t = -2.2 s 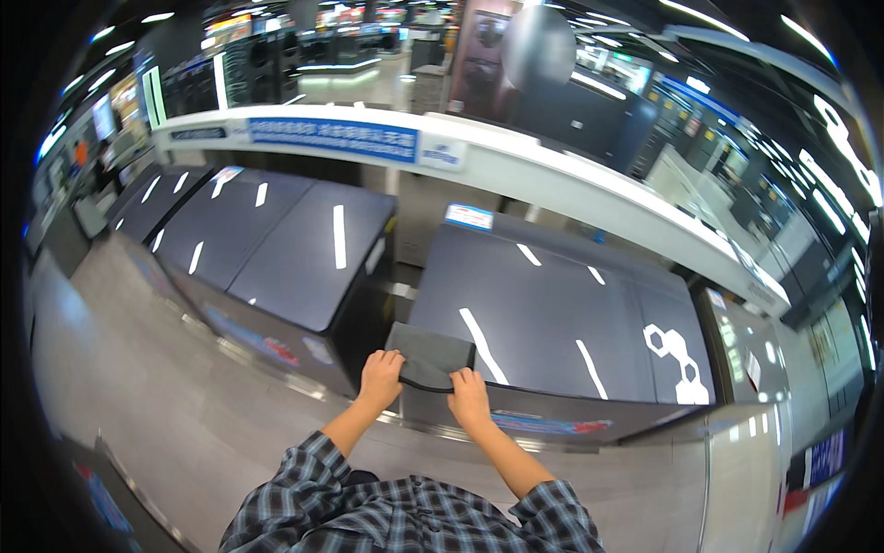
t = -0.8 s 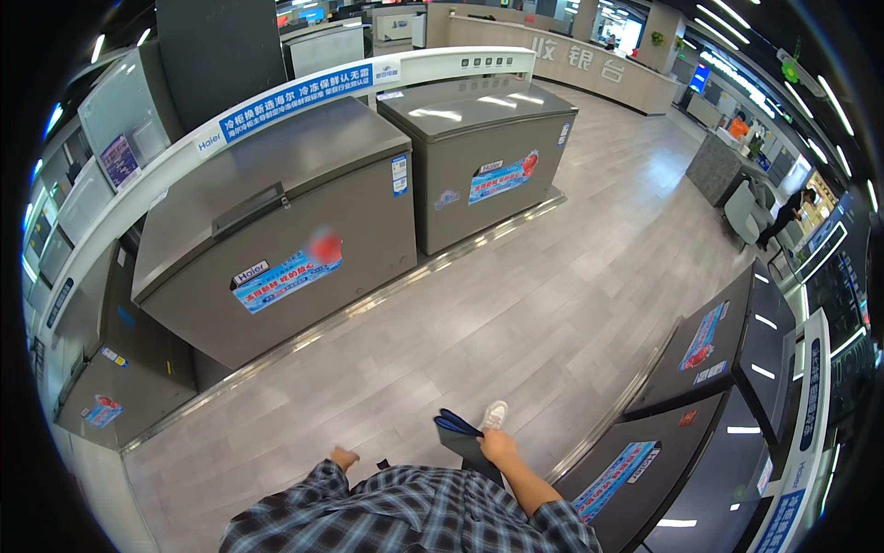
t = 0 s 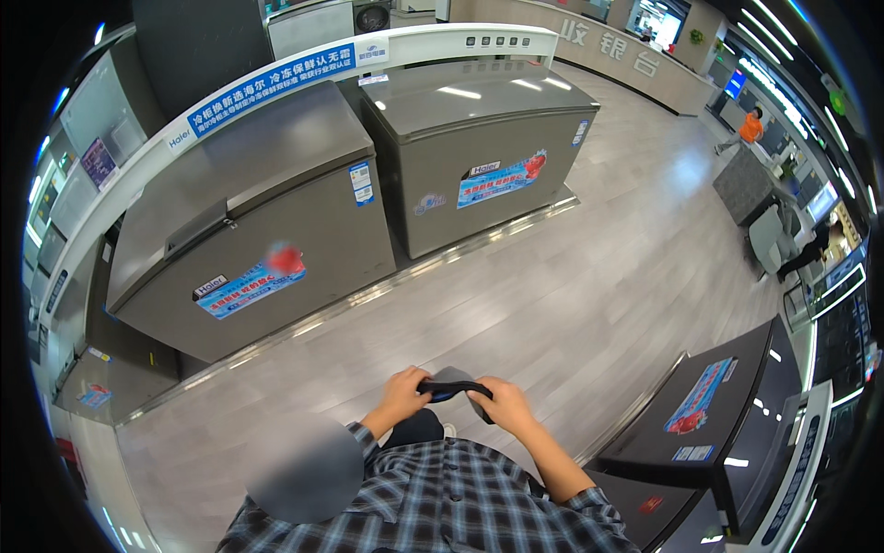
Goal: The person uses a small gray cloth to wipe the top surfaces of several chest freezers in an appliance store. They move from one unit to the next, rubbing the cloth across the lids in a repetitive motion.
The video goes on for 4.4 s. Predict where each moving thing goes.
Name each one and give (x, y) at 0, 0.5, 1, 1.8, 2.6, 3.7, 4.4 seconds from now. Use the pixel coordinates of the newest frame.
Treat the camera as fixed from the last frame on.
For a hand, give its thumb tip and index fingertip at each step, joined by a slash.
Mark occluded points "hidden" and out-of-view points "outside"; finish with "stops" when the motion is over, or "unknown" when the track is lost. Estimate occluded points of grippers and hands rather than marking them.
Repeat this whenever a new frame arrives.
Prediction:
gray cloth with black trim: (453, 387) (459, 288) (432, 130) (421, 124) (412, 109) (398, 94) (398, 94)
left hand: (432, 396)/(429, 379) (450, 303)/(442, 285) (405, 140)/(405, 134) (404, 149)/(403, 137) (398, 131)/(394, 122) (368, 89)/(350, 93) (368, 92)/(356, 95)
right hand: (470, 392)/(474, 387) (459, 289)/(469, 289) (465, 145)/(465, 137) (450, 137)/(442, 129) (440, 122)/(431, 114) (384, 93)/(388, 86) (385, 88)/(390, 82)

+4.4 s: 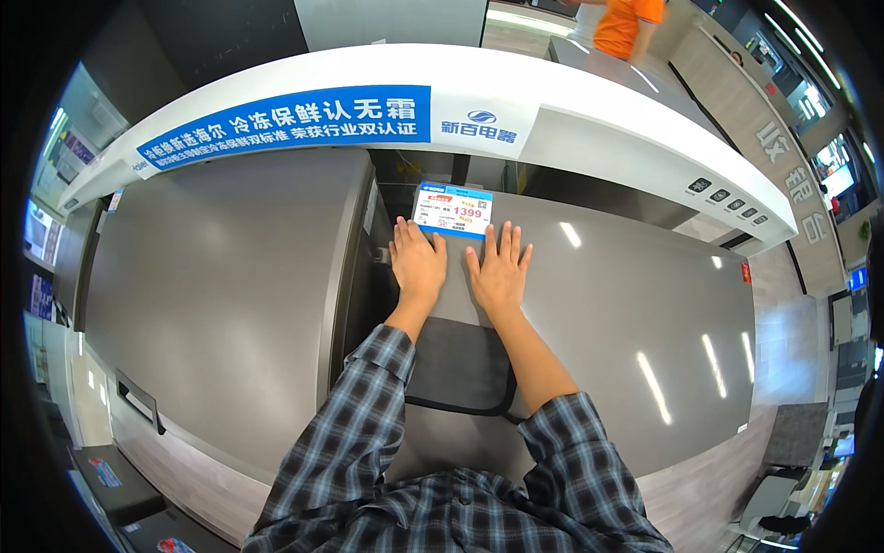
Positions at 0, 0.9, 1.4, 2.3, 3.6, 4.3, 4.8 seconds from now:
gray cloth with black trim: (459, 366) (459, 366) (459, 366) (459, 366) (451, 369) (445, 400) (432, 450)
left hand: (433, 234)/(407, 221) (454, 242)/(437, 211) (454, 242)/(441, 216) (544, 283)/(549, 263) (410, 389)/(391, 351) (438, 407)/(423, 368) (416, 466)/(404, 434)
right hand: (471, 250)/(495, 227) (471, 245)/(496, 222) (465, 245)/(483, 221) (462, 243)/(483, 219) (465, 349)/(484, 312) (445, 417)/(465, 380) unknown

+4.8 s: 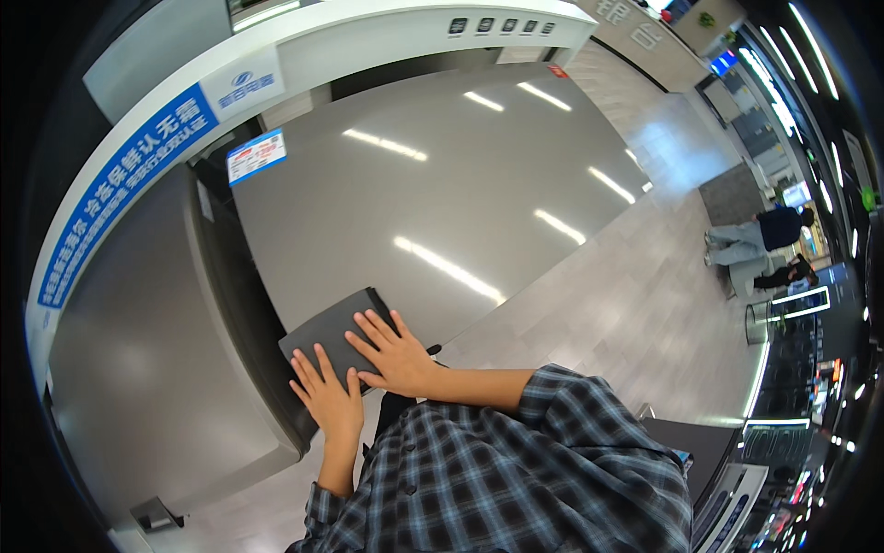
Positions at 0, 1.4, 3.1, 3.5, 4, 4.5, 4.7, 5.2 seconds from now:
gray cloth with black trim: (341, 340) (552, 185) (570, 134) (496, 140) (369, 209) (309, 272) (313, 286) (360, 354)
left hand: (349, 372)/(315, 346) (526, 209)/(526, 176) unknown

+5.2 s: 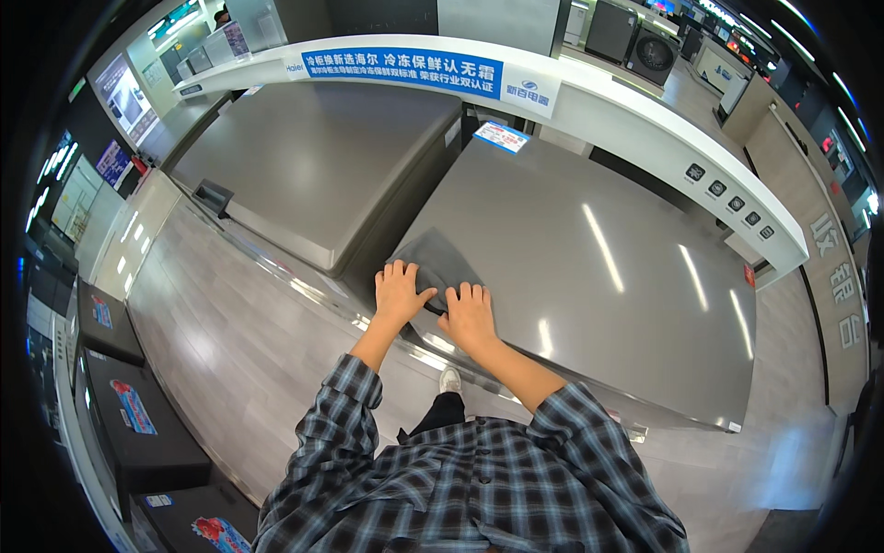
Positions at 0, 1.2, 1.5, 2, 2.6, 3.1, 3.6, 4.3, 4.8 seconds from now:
gray cloth with black trim: (437, 271) (299, 229) (321, 249) (339, 223) (373, 177) (409, 134) (431, 107) (426, 101) (393, 95)
left hand: (433, 291)/(416, 266) (272, 245)/(277, 224) (302, 278)/(307, 251) (321, 249)/(329, 222) (358, 197)/(365, 174) (379, 150)/(390, 137) (405, 122)/(413, 112) (402, 113)/(409, 103) (369, 105)/(374, 97)
right hand: (446, 315)/(453, 298) (333, 252)/(331, 235) (327, 280)/(338, 254) (335, 258)/(354, 236) (369, 205)/(388, 183) (413, 158)/(429, 141) (441, 130)/(455, 118) (431, 119)/(446, 110) (397, 116)/(407, 107)

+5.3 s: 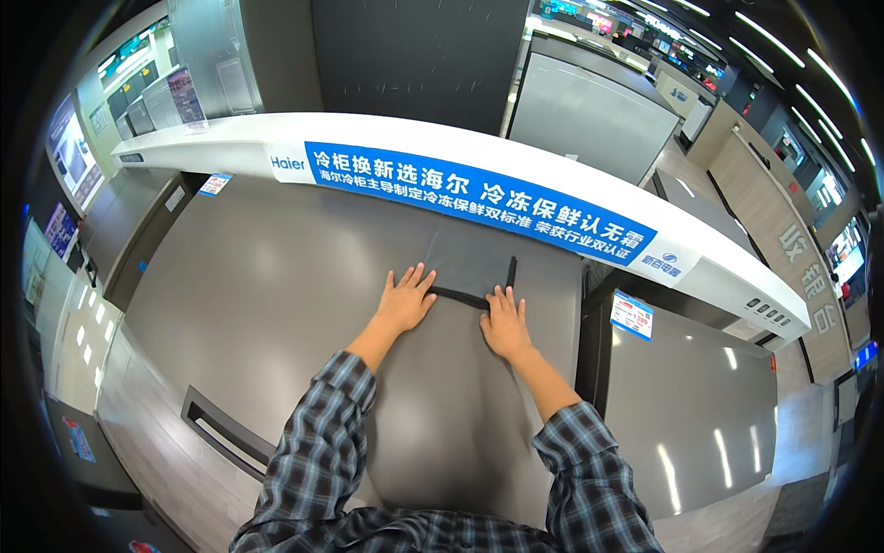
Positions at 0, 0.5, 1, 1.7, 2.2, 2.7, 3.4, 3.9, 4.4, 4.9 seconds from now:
gray cloth with black trim: (470, 270) (437, 378) (423, 460) (419, 478) (418, 479) (397, 481) (340, 459) (344, 448) (373, 366) (410, 284)
left hand: (434, 297)/(431, 272) (400, 420)/(393, 384) (384, 496)/(379, 467) (375, 492)/(371, 486) (373, 489)/(370, 485) (351, 490)/(349, 485) (310, 495)/(302, 475) (312, 484)/(307, 455) (330, 392)/(331, 358) (375, 306)/(367, 278)
right hand: (483, 317)/(490, 297) (447, 435)/(464, 408) (436, 512)/(451, 491) (441, 514)/(450, 508) (438, 511)/(449, 507) (416, 515)/(428, 507) (357, 502)/(366, 490) (361, 494)/(369, 481) (376, 425)/(391, 399) (403, 328)/(429, 307)

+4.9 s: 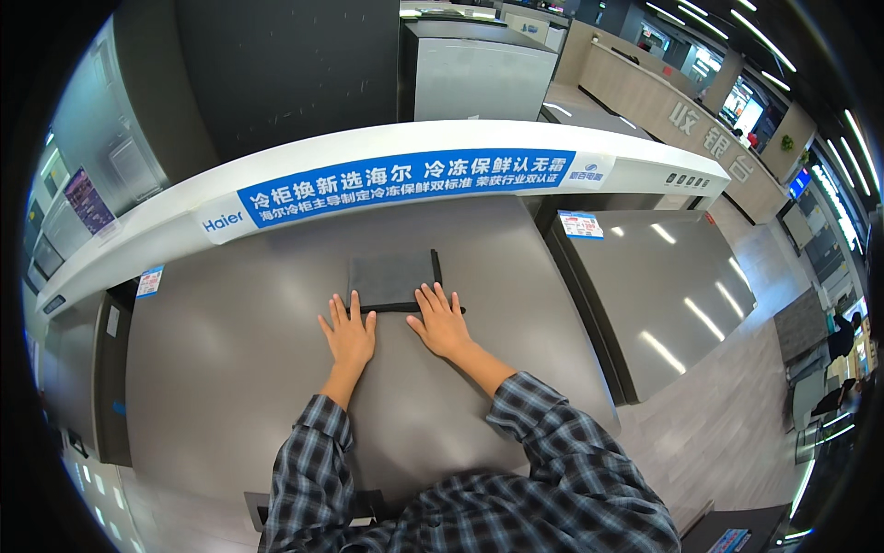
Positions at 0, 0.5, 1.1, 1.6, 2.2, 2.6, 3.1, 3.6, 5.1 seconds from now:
gray cloth with black trim: (395, 279) (393, 229) (394, 218) (334, 234) (322, 259) (332, 335) (361, 450) (365, 458) (310, 456)
left hand: (373, 314)/(351, 293) (372, 262)/(355, 244) unknown
right hand: (409, 319)/(421, 291) (408, 257)/(417, 238) (406, 239)/(417, 222) (350, 257)/(356, 235) (343, 295)/(346, 269) (362, 371)/(359, 341) (408, 485)/(393, 462) (410, 496)/(401, 477) (346, 497)/(342, 476)

